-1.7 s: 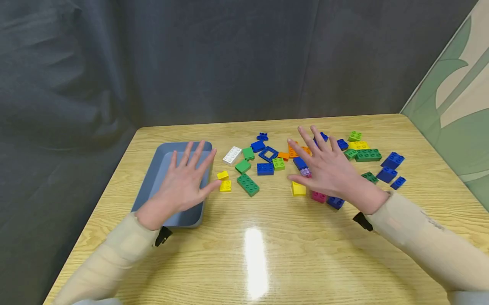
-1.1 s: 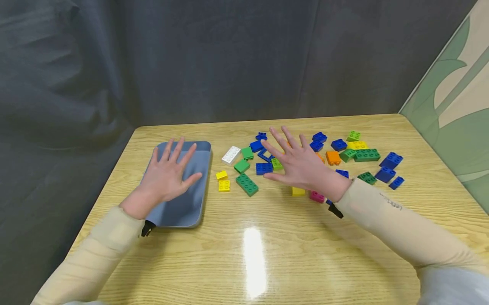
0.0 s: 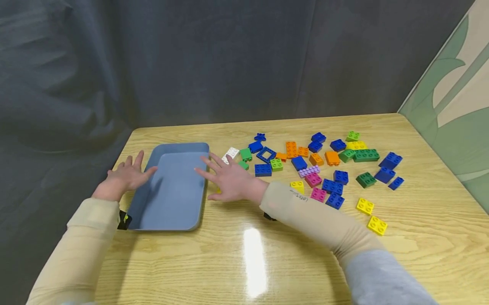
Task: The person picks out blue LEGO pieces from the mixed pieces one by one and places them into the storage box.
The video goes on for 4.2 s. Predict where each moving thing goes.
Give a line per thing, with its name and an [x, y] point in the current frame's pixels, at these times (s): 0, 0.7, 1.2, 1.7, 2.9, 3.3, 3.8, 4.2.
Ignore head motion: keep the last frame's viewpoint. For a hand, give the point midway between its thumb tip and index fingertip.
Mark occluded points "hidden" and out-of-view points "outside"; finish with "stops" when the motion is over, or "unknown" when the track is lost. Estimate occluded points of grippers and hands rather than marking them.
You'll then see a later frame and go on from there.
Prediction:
blue-gray storage tray: [171, 186] [171, 186] [177, 185] [185, 185] [214, 185] stops
small blue LEGO brick: [255, 147] [255, 147] [255, 147] [255, 147] [263, 145] [266, 144] [266, 144] hidden
blue square LEGO frame: [266, 155] [266, 155] [266, 155] [266, 155] [274, 153] stops
blue rectangular LEGO brick: [263, 170] [263, 170] [263, 170] [263, 170] [270, 172] stops
white LEGO plate: [230, 155] [230, 155] [230, 155] [230, 156] [249, 152] [252, 152] stops
green square LEGO brick: [245, 154] [245, 154] [245, 154] [245, 154] [259, 155] stops
green curved LEGO brick: [243, 164] [243, 164] [243, 164] [243, 164] [256, 167] stops
left hand: [154, 159] [154, 170] [161, 174] [170, 175] [193, 182] stops
right hand: [206, 184] [207, 196] [216, 193] [225, 193] [254, 193] [257, 194] [251, 174] [259, 137]

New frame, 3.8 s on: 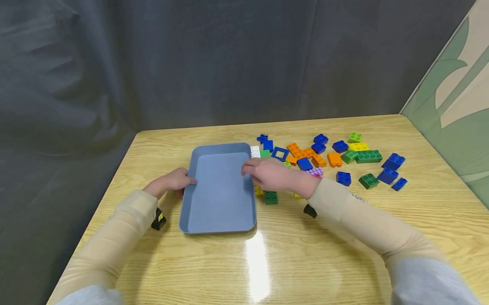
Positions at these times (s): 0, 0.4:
right hand: [253, 176] [262, 138]

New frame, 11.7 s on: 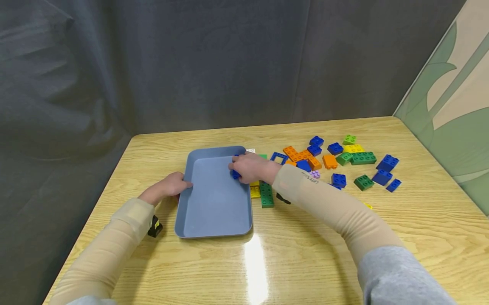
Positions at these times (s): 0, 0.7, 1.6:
right hand: [240, 175] [238, 169] [269, 147]

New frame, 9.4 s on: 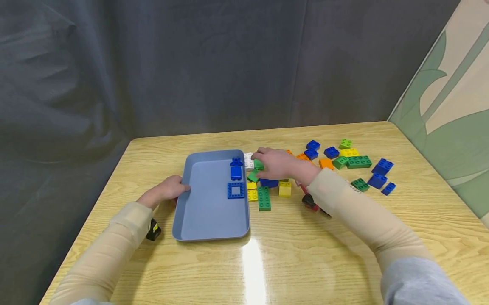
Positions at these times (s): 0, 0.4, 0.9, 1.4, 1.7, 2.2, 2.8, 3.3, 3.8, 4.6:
blue rectangular LEGO brick: [269, 181] [269, 181] [268, 181] [268, 181] [268, 181] [269, 176] [262, 166] [247, 166] [233, 181] [232, 204]
right hand: [259, 168] [267, 173] [270, 180] [272, 183] [271, 183] [272, 178] [266, 168] [250, 169] [235, 182] [234, 205]

